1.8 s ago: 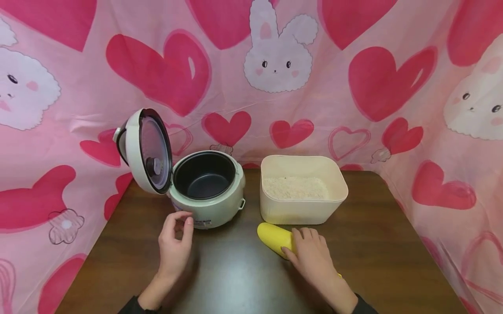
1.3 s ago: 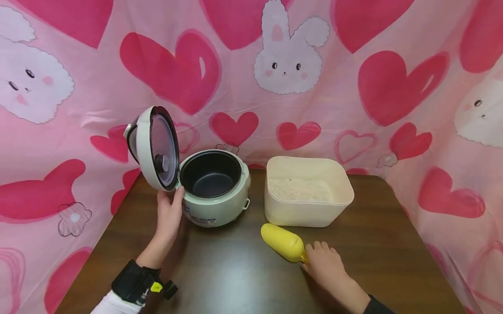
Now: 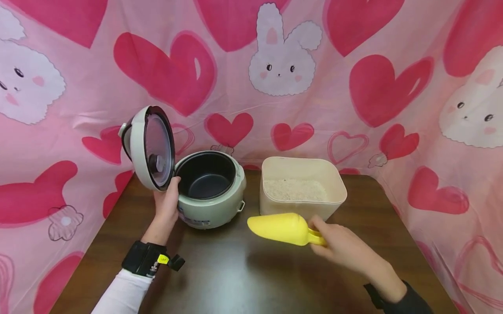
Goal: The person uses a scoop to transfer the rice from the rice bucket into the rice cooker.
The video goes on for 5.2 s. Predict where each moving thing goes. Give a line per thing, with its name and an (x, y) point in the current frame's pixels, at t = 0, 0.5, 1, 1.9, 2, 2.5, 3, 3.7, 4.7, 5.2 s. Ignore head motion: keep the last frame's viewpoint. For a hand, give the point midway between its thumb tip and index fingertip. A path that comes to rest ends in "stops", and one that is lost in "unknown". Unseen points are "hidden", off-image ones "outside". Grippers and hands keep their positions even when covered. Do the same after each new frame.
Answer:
yellow plastic scoop: (291, 229) (309, 175) (315, 175) (313, 187) (309, 188) (294, 191) (292, 191) (310, 185) (271, 165) (245, 162)
right hand: (312, 242) (329, 194) (334, 181) (330, 187) (326, 189) (307, 192) (305, 194) (334, 189) (292, 168) (269, 162)

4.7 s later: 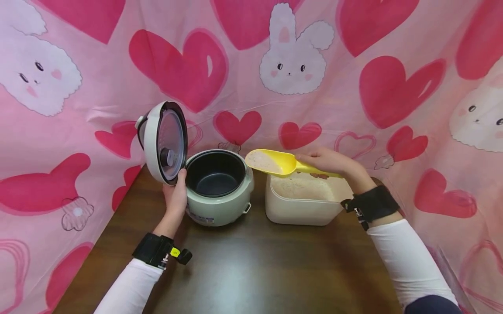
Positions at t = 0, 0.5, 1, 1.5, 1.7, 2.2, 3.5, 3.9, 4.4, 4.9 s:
yellow plastic scoop: (281, 163) (256, 160) (246, 161) (240, 162) (240, 162) (237, 162) (243, 161) (274, 162) (316, 178) (327, 181)
right hand: (300, 167) (278, 160) (264, 164) (258, 163) (256, 163) (253, 163) (262, 166) (294, 169) (334, 183) (344, 186)

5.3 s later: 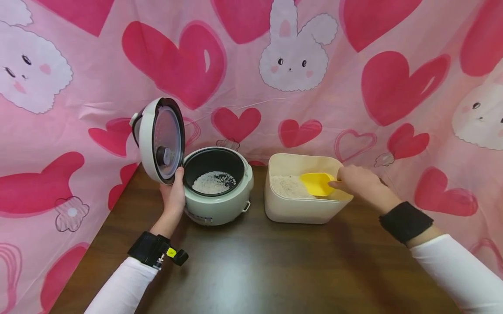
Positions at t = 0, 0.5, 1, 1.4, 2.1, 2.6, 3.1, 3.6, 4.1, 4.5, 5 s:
yellow plastic scoop: (321, 184) (310, 187) (301, 188) (298, 187) (308, 182) (315, 176) (314, 170) (311, 169) (303, 164) (284, 159) (254, 157)
right hand: (336, 189) (324, 193) (317, 194) (316, 192) (334, 190) (340, 187) (338, 181) (334, 180) (326, 175) (306, 168) (275, 163)

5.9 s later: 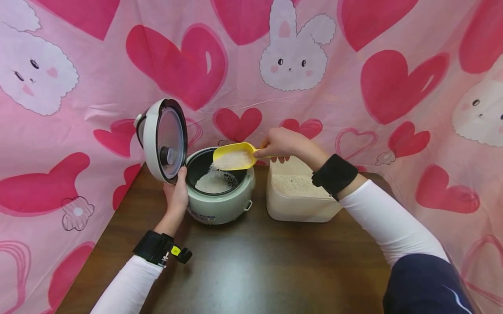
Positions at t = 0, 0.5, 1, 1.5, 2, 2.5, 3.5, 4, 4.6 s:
yellow plastic scoop: (242, 156) (239, 154) (236, 154) (246, 155) (290, 157) (324, 169) (331, 180) (322, 183) (310, 184)
right hand: (260, 159) (255, 158) (252, 156) (266, 161) (311, 167) (347, 176) (346, 181) (336, 187) (324, 188)

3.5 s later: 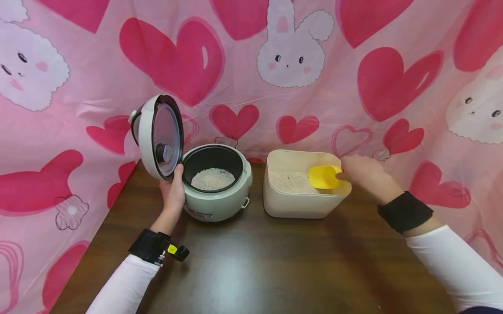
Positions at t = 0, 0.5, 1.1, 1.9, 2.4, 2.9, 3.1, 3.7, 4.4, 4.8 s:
yellow plastic scoop: (328, 177) (319, 180) (308, 181) (295, 181) (297, 178) (307, 175) (310, 174) (306, 164) (267, 158) (246, 154)
right hand: (343, 178) (332, 184) (321, 185) (313, 186) (317, 183) (331, 181) (335, 181) (331, 172) (291, 163) (264, 160)

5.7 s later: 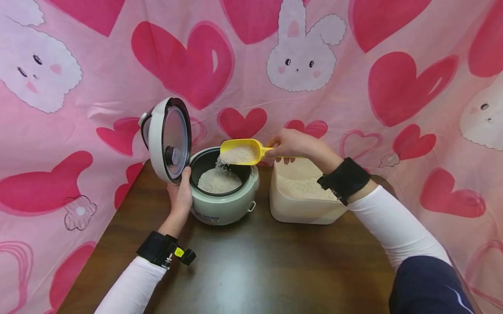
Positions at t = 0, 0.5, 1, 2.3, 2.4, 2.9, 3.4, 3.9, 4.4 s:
yellow plastic scoop: (248, 152) (248, 151) (245, 152) (295, 157) (301, 158) (325, 165) (335, 176) (337, 180) (333, 184)
right hand: (265, 157) (265, 155) (267, 159) (314, 168) (319, 169) (343, 172) (352, 180) (353, 184) (347, 189)

